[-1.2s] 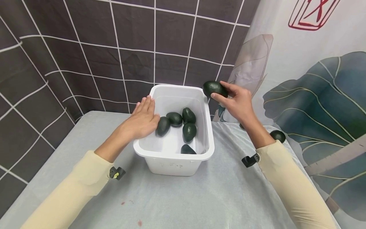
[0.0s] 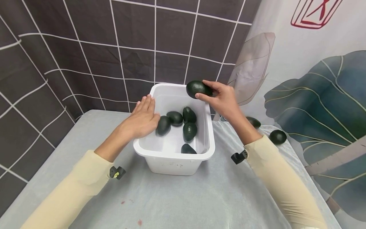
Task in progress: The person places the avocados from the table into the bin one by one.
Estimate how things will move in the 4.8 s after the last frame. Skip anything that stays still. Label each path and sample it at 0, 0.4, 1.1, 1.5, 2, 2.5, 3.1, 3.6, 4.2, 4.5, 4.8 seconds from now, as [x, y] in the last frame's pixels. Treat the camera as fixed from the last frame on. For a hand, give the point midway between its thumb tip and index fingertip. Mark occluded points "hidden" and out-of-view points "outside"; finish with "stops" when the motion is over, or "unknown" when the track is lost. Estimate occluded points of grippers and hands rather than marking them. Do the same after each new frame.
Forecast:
dark green avocado: [198, 90] [194, 93] [175, 136] stops
right hand: [202, 88] [197, 91] [200, 93] [201, 94] [205, 97] [209, 99] [214, 101] [220, 103] [227, 107] [230, 109] [233, 111]

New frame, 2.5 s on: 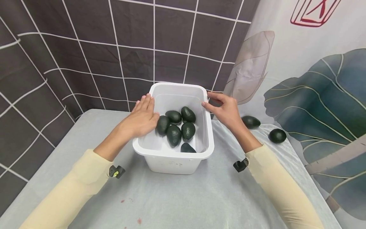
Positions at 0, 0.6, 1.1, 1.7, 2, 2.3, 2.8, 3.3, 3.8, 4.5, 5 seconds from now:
right hand: [208, 98] [214, 100] [219, 102] [226, 106] [230, 108] [232, 110] [237, 112] [244, 113] [249, 114] [255, 117] [256, 119]

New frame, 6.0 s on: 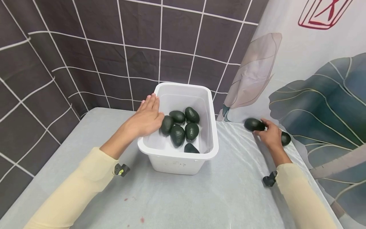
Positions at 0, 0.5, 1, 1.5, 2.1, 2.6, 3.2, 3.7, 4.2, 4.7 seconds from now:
dark green avocado: [254, 125] [254, 127] [252, 127] [247, 128] [245, 125] [242, 121] [238, 114] [236, 109] [233, 105] [231, 101]
right hand: [262, 125] [260, 127] [258, 127] [253, 128] [252, 125] [248, 121] [244, 115] [243, 109] [240, 105] [238, 102]

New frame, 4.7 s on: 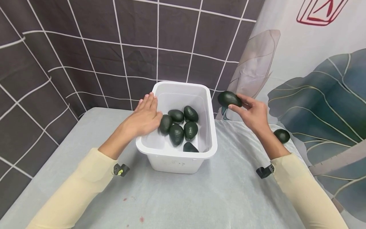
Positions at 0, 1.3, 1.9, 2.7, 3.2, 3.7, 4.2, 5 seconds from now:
dark green avocado: [229, 100] [224, 89] [217, 88] [205, 90] [200, 92] [191, 141] stops
right hand: [236, 100] [231, 88] [223, 88] [210, 90] [206, 92] [206, 95] [210, 96] [223, 100]

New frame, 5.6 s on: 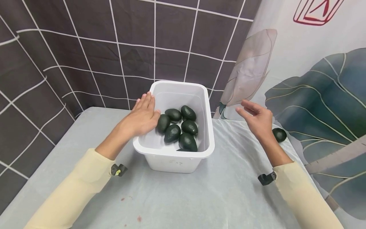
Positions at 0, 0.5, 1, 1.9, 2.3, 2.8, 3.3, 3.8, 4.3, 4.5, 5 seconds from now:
dark green avocado: [279, 135] [279, 135] [279, 135] [279, 135] [278, 135] [277, 135] [278, 135] [274, 130] [267, 124] [264, 122] [258, 119]
right hand: [243, 105] [264, 114] [282, 122] [289, 132] [284, 132] [284, 133] [284, 133] [282, 127] [273, 120] [270, 118] [264, 114]

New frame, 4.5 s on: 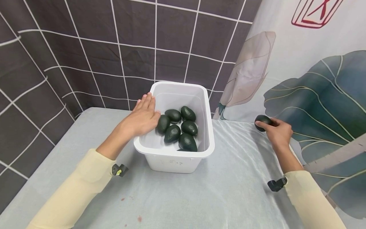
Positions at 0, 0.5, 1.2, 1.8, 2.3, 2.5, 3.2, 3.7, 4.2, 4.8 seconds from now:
dark green avocado: [263, 123] [257, 119] [253, 112] [249, 106] [246, 103] [243, 102] [236, 99] [231, 96] [226, 92] [219, 88]
right hand: [269, 119] [263, 115] [258, 108] [254, 103] [250, 99] [247, 98] [239, 95] [233, 93] [229, 89] [222, 86]

